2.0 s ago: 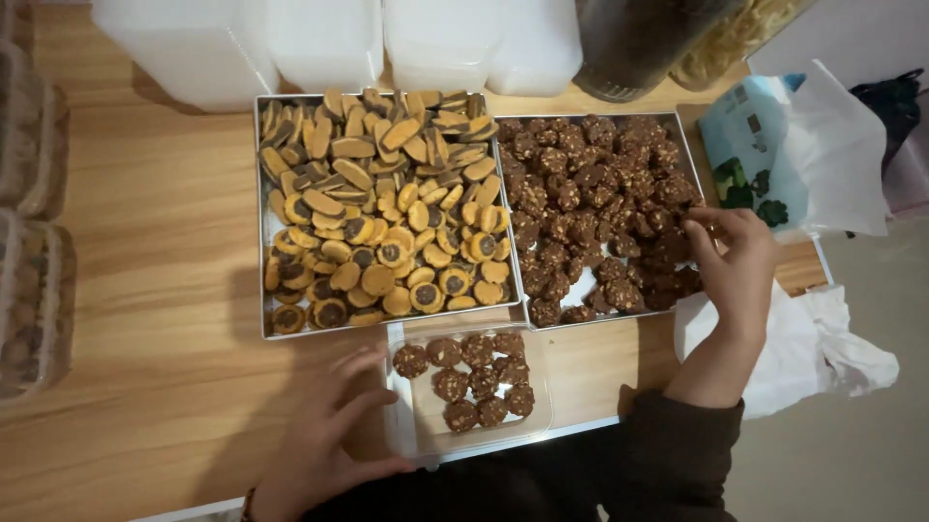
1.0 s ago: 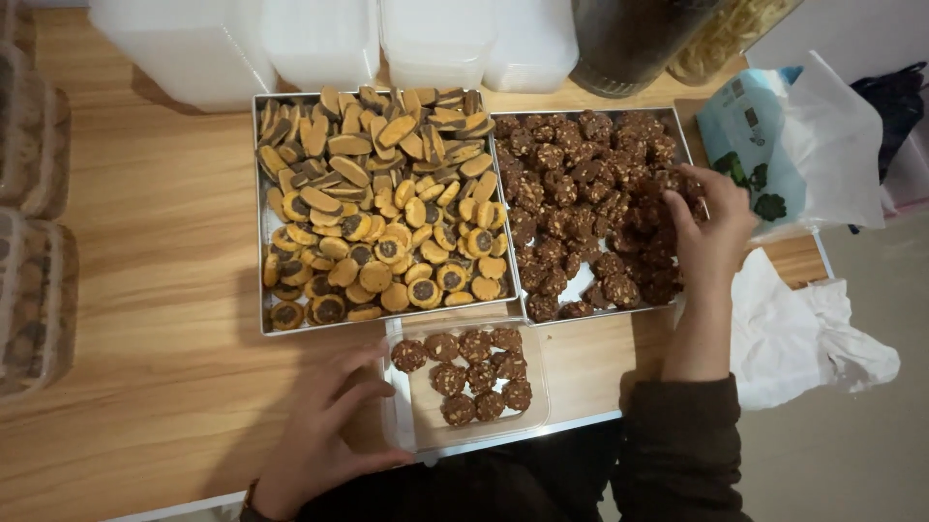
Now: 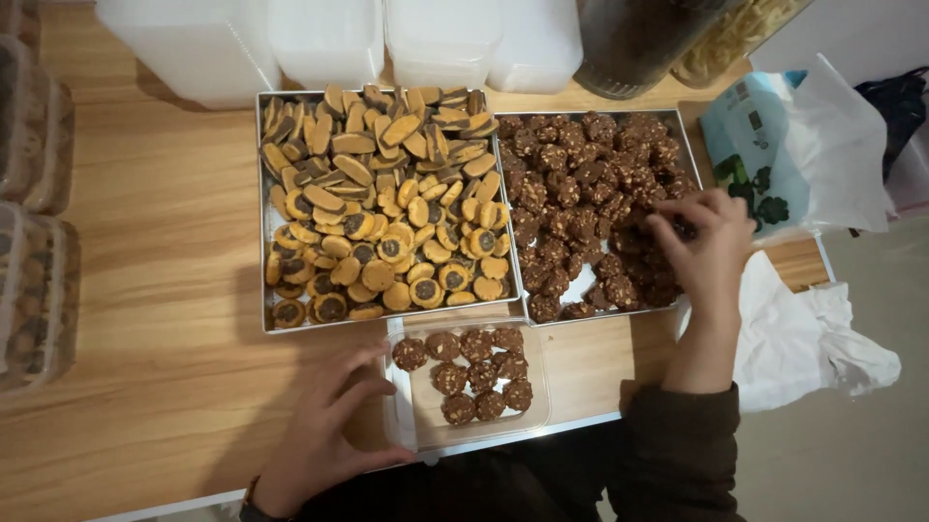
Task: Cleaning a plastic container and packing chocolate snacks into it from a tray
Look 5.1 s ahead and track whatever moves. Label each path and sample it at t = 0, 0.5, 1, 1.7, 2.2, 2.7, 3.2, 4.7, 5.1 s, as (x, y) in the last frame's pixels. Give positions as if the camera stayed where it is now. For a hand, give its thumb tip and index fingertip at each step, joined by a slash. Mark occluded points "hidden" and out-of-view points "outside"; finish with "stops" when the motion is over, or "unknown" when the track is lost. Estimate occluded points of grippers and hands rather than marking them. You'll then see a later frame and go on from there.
round chocolate nut cluster: hidden hidden hidden (697, 215) (574, 299) (402, 397) (403, 395) (409, 379) (409, 379)
left hand: (416, 457)/(394, 392) (417, 458)/(392, 392) (414, 458)/(391, 395) (413, 460)/(389, 397) (405, 470)/(387, 401) (398, 472)/(381, 401) (395, 467)/(386, 402) (410, 458)/(403, 405) (411, 470)/(410, 399)
right hand: (651, 215)/(659, 205) (672, 209)/(673, 202) (685, 209)/(691, 197) (679, 213)/(700, 195) (558, 312)/(564, 306) (392, 415)/(401, 387) (400, 413)/(402, 387) (673, 300)/(667, 288) (659, 296)/(656, 276)

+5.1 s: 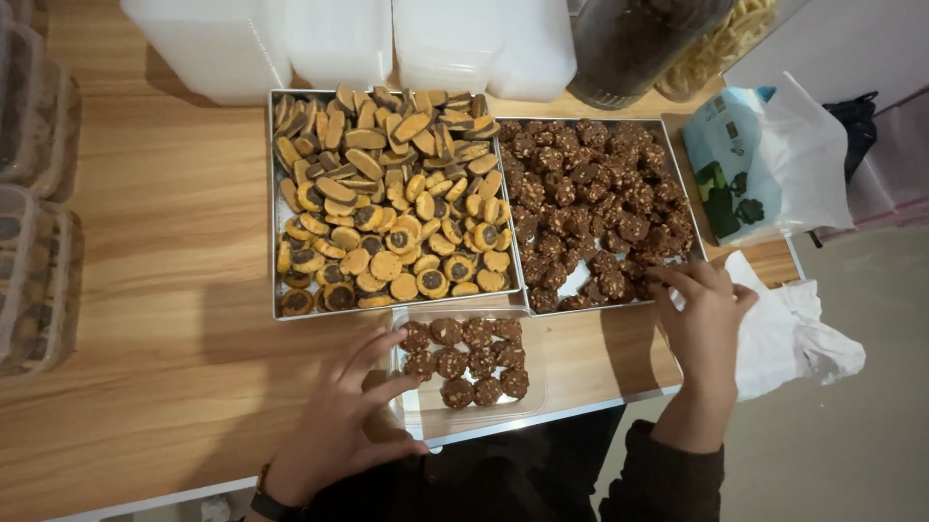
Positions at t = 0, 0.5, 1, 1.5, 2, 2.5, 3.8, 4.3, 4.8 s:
round chocolate nut cluster: hidden hidden (649, 262) (638, 277) (572, 316) (412, 400) (425, 403) stops
left hand: (427, 450)/(426, 382) (426, 449)/(425, 374) (426, 443)/(422, 374) (426, 448)/(413, 381) (424, 447)/(413, 379) (420, 440)/(412, 386) (432, 448)/(432, 396) (458, 463)/(452, 412) (464, 466)/(447, 414)
right hand: (655, 288)/(651, 270) (645, 272)/(643, 266) (639, 258)/(639, 246) (636, 278)/(633, 274) (578, 318)/(575, 313) (434, 398)/(431, 397) (571, 340)/(565, 324) (548, 333)/(547, 313) (535, 338)/(540, 311)

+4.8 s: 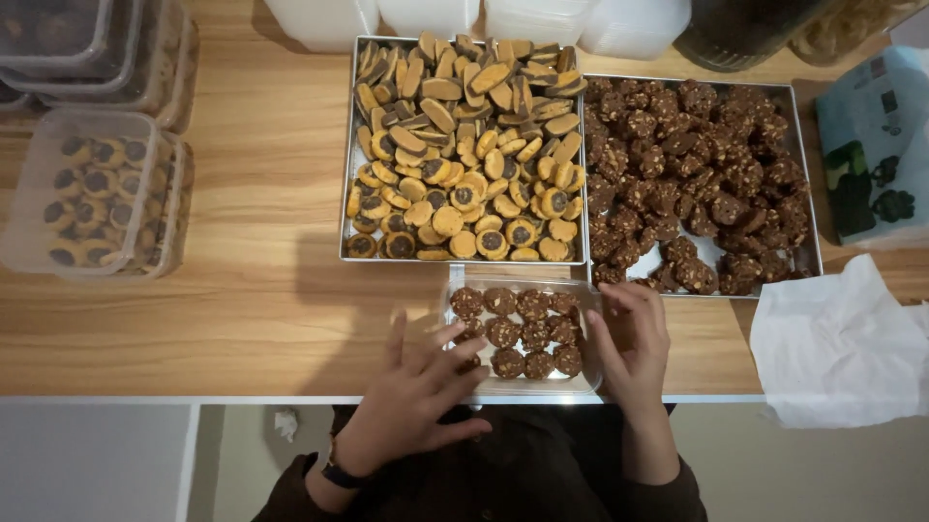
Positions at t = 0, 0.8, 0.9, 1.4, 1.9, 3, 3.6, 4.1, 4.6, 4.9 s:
left hand: (497, 427)/(487, 375) (525, 446)/(516, 351) (526, 446)/(511, 353) (540, 429)/(519, 320) (541, 466)/(538, 362) (568, 478)/(576, 374) (540, 454)/(552, 347) (526, 458)/(518, 368) (534, 460)/(534, 367) (535, 451)/(539, 360)
right hand: (591, 314)/(601, 287) (590, 314)/(598, 287) (589, 314)/(598, 287) (583, 316)/(595, 286) (583, 316)/(594, 286) (581, 315)/(591, 285) (583, 318)/(594, 287) (597, 374)/(578, 360) (581, 369)/(562, 355) (579, 368)/(564, 349)

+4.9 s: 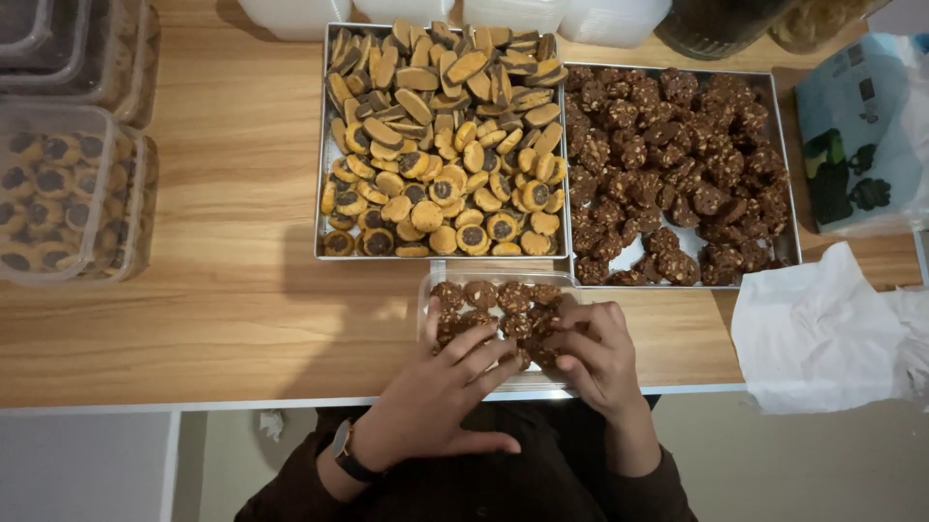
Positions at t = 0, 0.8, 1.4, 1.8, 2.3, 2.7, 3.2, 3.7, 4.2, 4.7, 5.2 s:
left hand: (520, 451)/(522, 357) (529, 432)/(519, 333) (501, 445)/(481, 373) (481, 425)/(449, 367) (482, 429)/(454, 368) (495, 446)/(485, 373) (501, 435)/(508, 362) (513, 440)/(511, 339) (521, 426)/(510, 331) (524, 421)/(514, 319) (526, 414)/(511, 317)
right hand: (563, 365)/(548, 345) (574, 362)/(545, 334) (577, 353)/(553, 352) (591, 352)/(565, 351) (580, 349)/(556, 353) (573, 356)/(546, 354) (583, 358)/(552, 340) (568, 359)/(537, 327) (556, 359)/(526, 326) (557, 365)/(536, 306) (560, 364)/(538, 304)

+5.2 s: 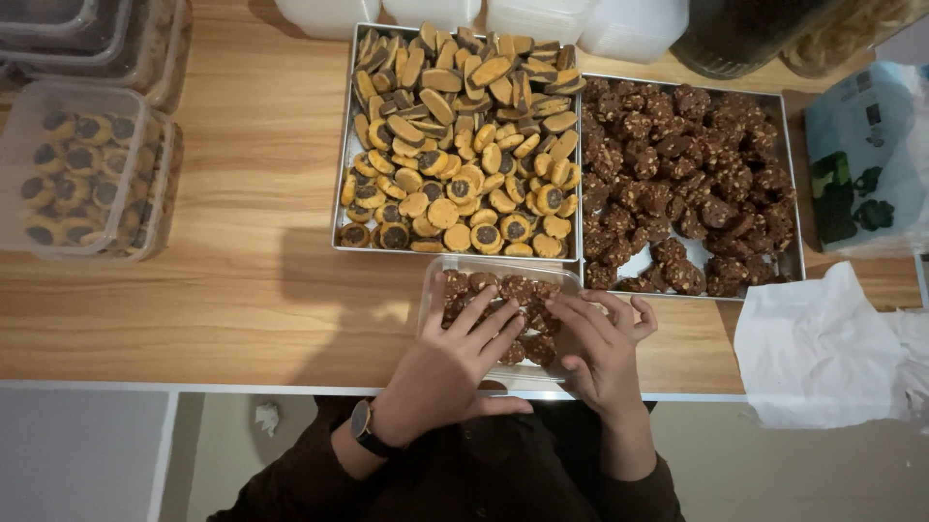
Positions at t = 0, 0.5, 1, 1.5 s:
left hand: (534, 412)/(523, 317) (492, 401)/(488, 302) (382, 317)/(393, 300) (468, 395)/(432, 281)
right hand: (570, 363)/(549, 305) (638, 364)/(623, 305) (631, 343)/(630, 301) (605, 322)/(614, 282)

